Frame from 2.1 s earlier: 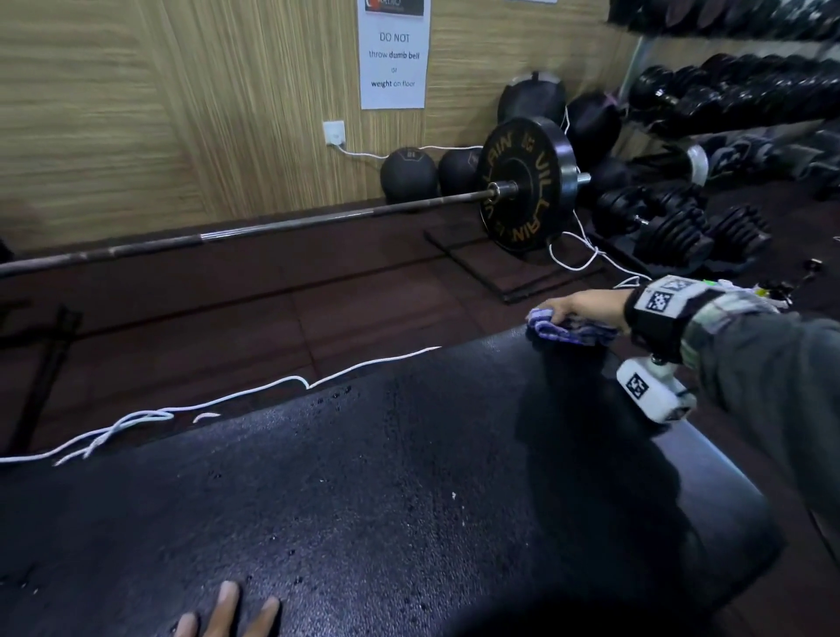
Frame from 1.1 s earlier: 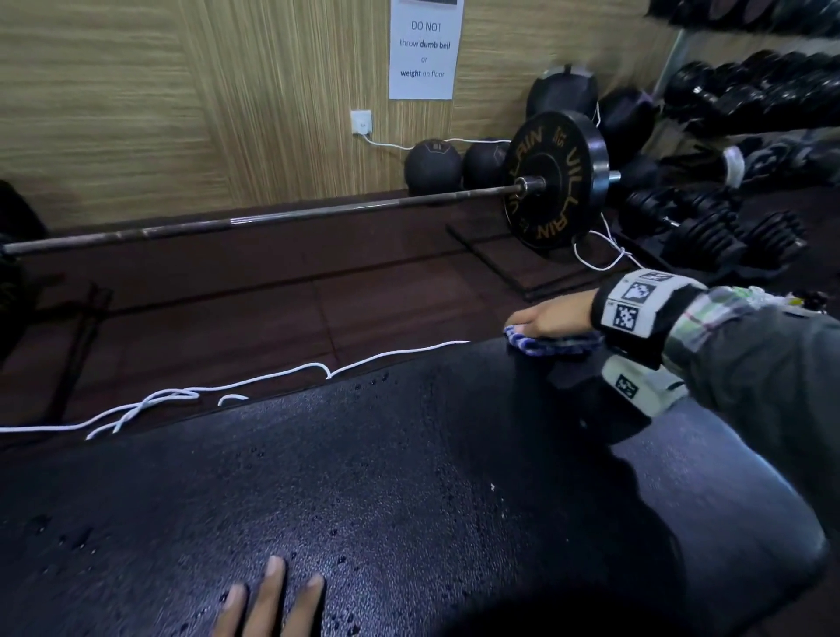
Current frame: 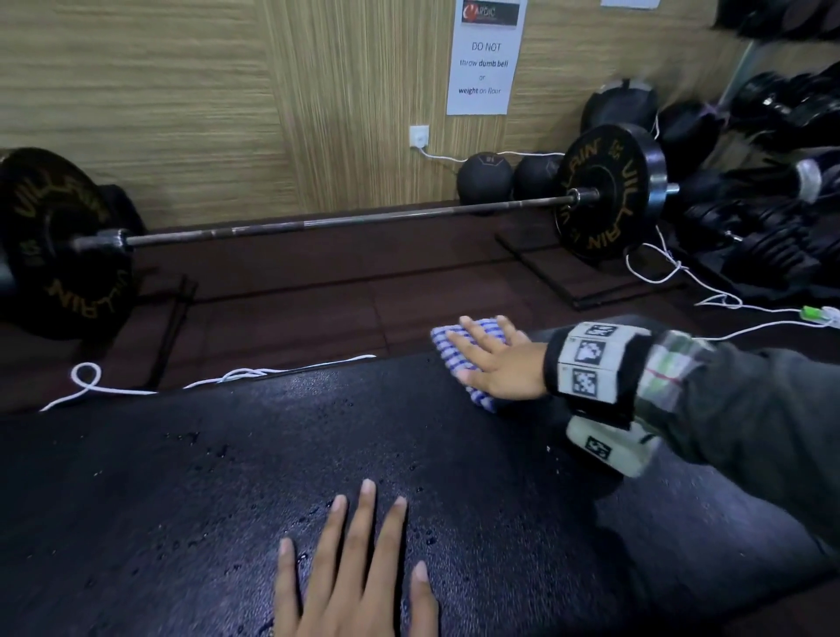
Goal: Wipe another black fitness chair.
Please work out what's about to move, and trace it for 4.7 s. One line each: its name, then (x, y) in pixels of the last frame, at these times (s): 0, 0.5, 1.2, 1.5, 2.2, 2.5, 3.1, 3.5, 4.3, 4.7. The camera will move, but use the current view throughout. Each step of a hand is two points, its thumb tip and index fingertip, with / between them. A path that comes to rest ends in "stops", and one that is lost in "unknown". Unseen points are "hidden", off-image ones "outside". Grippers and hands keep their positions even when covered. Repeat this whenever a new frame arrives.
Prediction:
blue and white checkered cloth: (475, 359) (499, 396) (495, 384) (406, 382) (451, 427) (490, 590) (445, 521) (568, 500) (568, 584) (483, 529)
left hand: (416, 580)/(399, 511) (417, 578)/(400, 518) (418, 582)/(401, 518) (414, 578)/(398, 520) (349, 576)/(346, 532) (320, 592)/(321, 532) (319, 592)/(321, 530) (318, 589)/(318, 526) (307, 610)/(306, 544) outside/(176, 568)
right hand: (465, 378)/(451, 360) (507, 417)/(474, 375) (505, 406)/(464, 371) (415, 402)/(381, 380) (460, 456)/(422, 415) (524, 627)/(464, 597) (475, 572)/(402, 544) (588, 524)/(538, 505) (584, 625)/(528, 577) (435, 559)/(436, 512)

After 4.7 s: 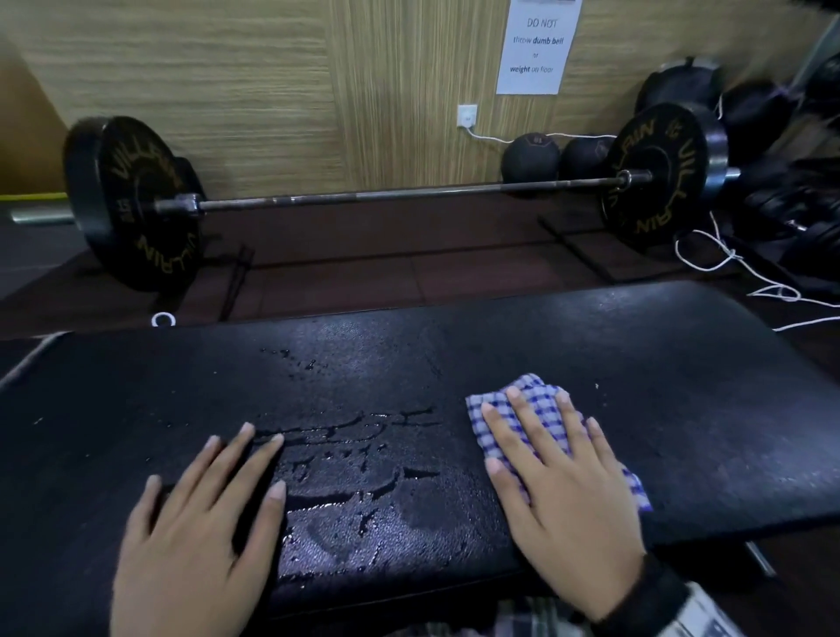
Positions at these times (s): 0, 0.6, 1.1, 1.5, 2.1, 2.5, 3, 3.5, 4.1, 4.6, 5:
blue and white checkered cloth: (538, 437) (514, 522) (398, 530) (483, 447) (526, 486) (568, 514) (466, 486) (456, 412) (419, 429) (351, 445) (398, 366)
left hand: (278, 492)/(283, 441) (278, 494)/(282, 442) (276, 494)/(283, 440) (277, 493)/(282, 441) (275, 490)/(282, 441) (275, 490)/(280, 437) (237, 486)/(244, 443) (219, 483)/(223, 432) stops
right hand: (498, 451)/(493, 427) (506, 571)/(464, 521) (372, 607)/(345, 553) (454, 484)/(437, 440) (515, 545)/(478, 495) (540, 569)/(512, 504) (433, 540)/(413, 495) (438, 439)/(421, 392) (435, 463)/(384, 447) (356, 487)/(302, 469) (402, 390)/(359, 369)

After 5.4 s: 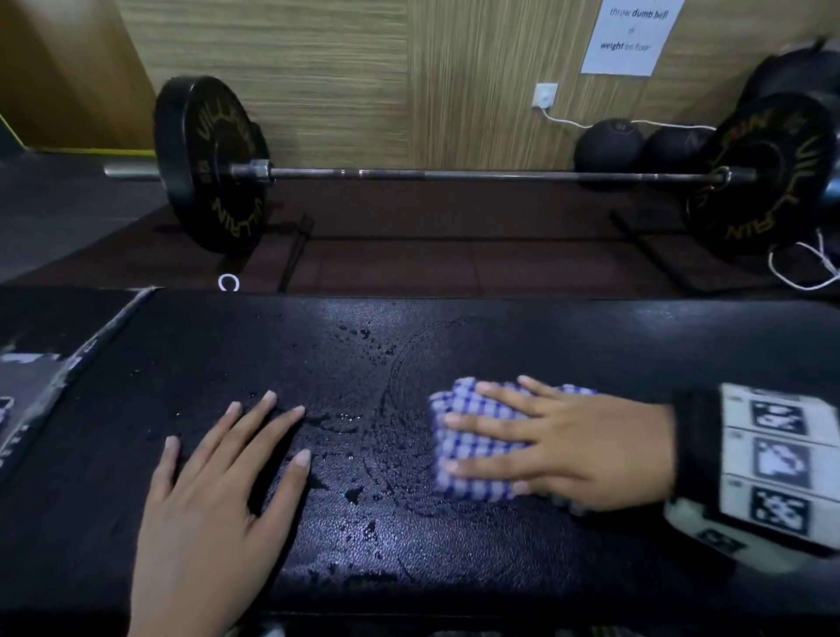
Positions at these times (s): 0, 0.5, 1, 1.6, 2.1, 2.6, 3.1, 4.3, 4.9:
blue and white checkered cloth: (492, 440) (407, 377) (485, 339) (473, 315) (402, 319) (539, 321) (390, 316) (453, 307) (338, 371)
left hand: (306, 462)/(308, 413) (304, 458)/(307, 411) (306, 459)/(309, 413) (306, 461)/(308, 412) (306, 458)/(308, 410) (305, 455)/(309, 413) (301, 447)/(307, 414) (250, 465)/(251, 423) (222, 465)/(228, 420)
right hand: (509, 478)/(448, 465) (396, 414)/(355, 383) (473, 365)/(445, 331) (452, 324)/(438, 294) (395, 342)/(370, 317) (532, 319)/(510, 287) (356, 302)/(362, 297) (428, 302)/(401, 286) (357, 388)/(297, 382)

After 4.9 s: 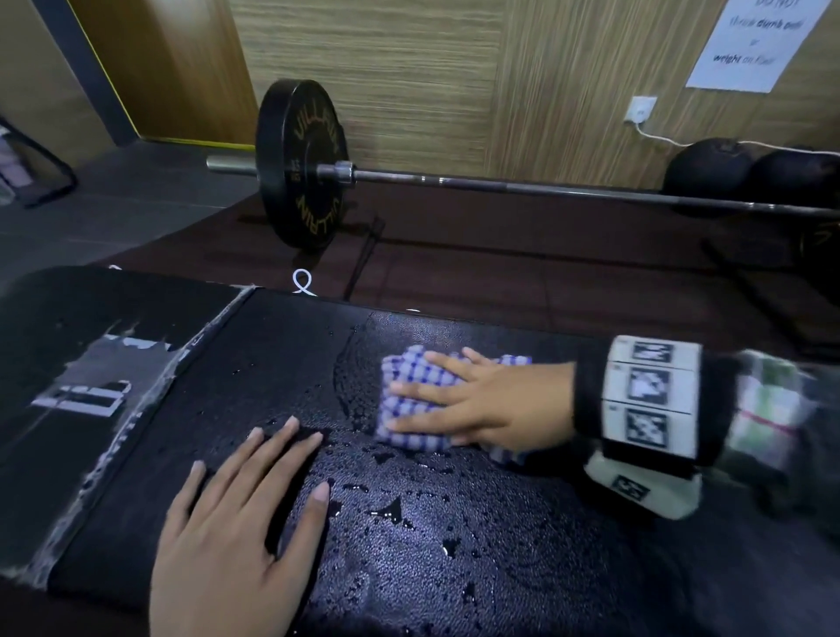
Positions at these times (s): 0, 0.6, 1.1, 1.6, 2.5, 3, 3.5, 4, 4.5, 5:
blue and white checkered cloth: (433, 401) (376, 382) (415, 334) (483, 403) (472, 435) (503, 534) (433, 518) (427, 481) (614, 616) outside
left hand: (321, 491)/(324, 439) (319, 492)/(320, 441) (324, 493)/(324, 442) (318, 492)/(318, 438) (297, 492)/(316, 439) (296, 489)/(314, 438) (295, 491)/(314, 442) (286, 496)/(309, 444) (285, 484)/(312, 435) (283, 489)/(310, 441)
right hand: (451, 421)/(392, 407) (398, 412)/(326, 400) (416, 356)/(376, 330) (491, 433)/(437, 409) (469, 474)/(417, 439) (537, 576)/(455, 581) (432, 576)/(364, 548) (400, 533)/(352, 483) outside/(538, 594) outside

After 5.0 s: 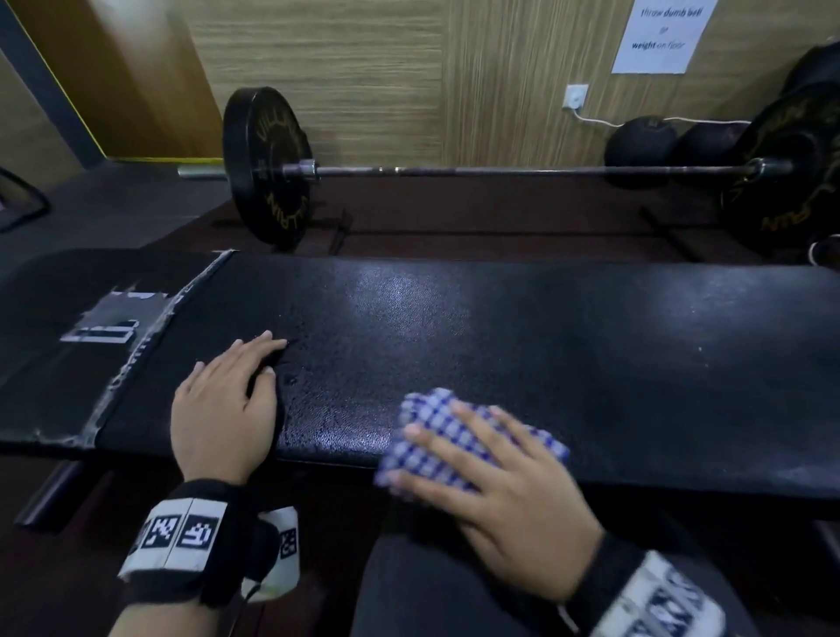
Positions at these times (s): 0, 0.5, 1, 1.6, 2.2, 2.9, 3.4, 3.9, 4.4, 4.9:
blue and white checkered cloth: (453, 444) (407, 423) (478, 441) (474, 446) (348, 442) (282, 438) (359, 424) (279, 418) (326, 386) (241, 371)
left hand: (265, 372)/(284, 343) (264, 370)/(284, 342) (265, 366)/(285, 339) (544, 469)/(520, 419) (389, 431)/(357, 401) (327, 420)/(290, 399) (418, 429)/(383, 412) (338, 424)/(280, 396) (350, 396)/(319, 343) (284, 357)/(231, 328)
right hand: (454, 520)/(401, 472) (392, 486)/(357, 441) (484, 500)/(432, 457) (546, 469)/(518, 427) (581, 418)/(565, 389) stops

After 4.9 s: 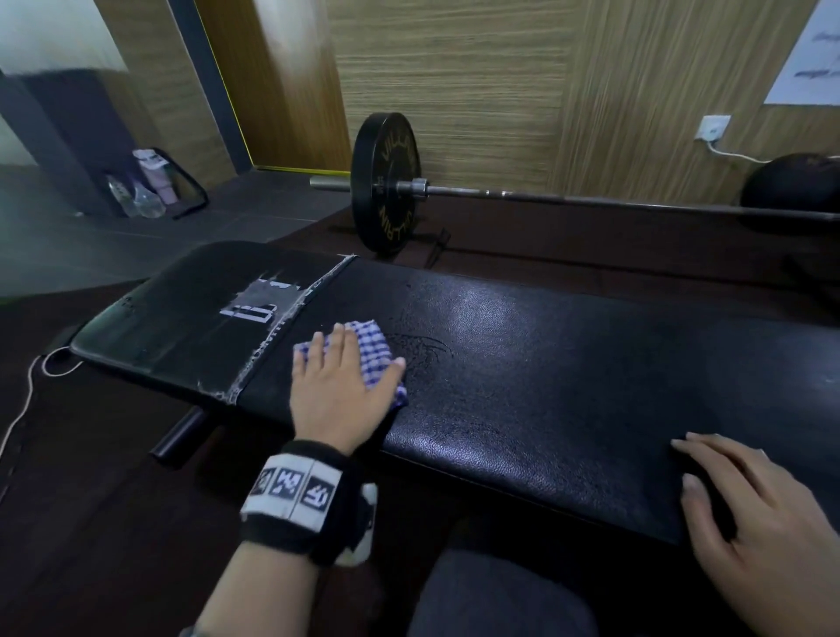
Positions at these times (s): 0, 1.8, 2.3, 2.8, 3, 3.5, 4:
blue and white checkered cloth: (354, 364) (335, 333) (411, 355) (415, 313) (433, 349) (409, 311) hidden
left hand: (395, 358)/(350, 324) (367, 327)/(334, 297) (432, 363)/(424, 319) (445, 313)/(426, 280) (472, 360)/(450, 315) (443, 309)/(421, 278) unknown
right hand: (693, 475)/(679, 445) (661, 442)/(661, 433) unknown

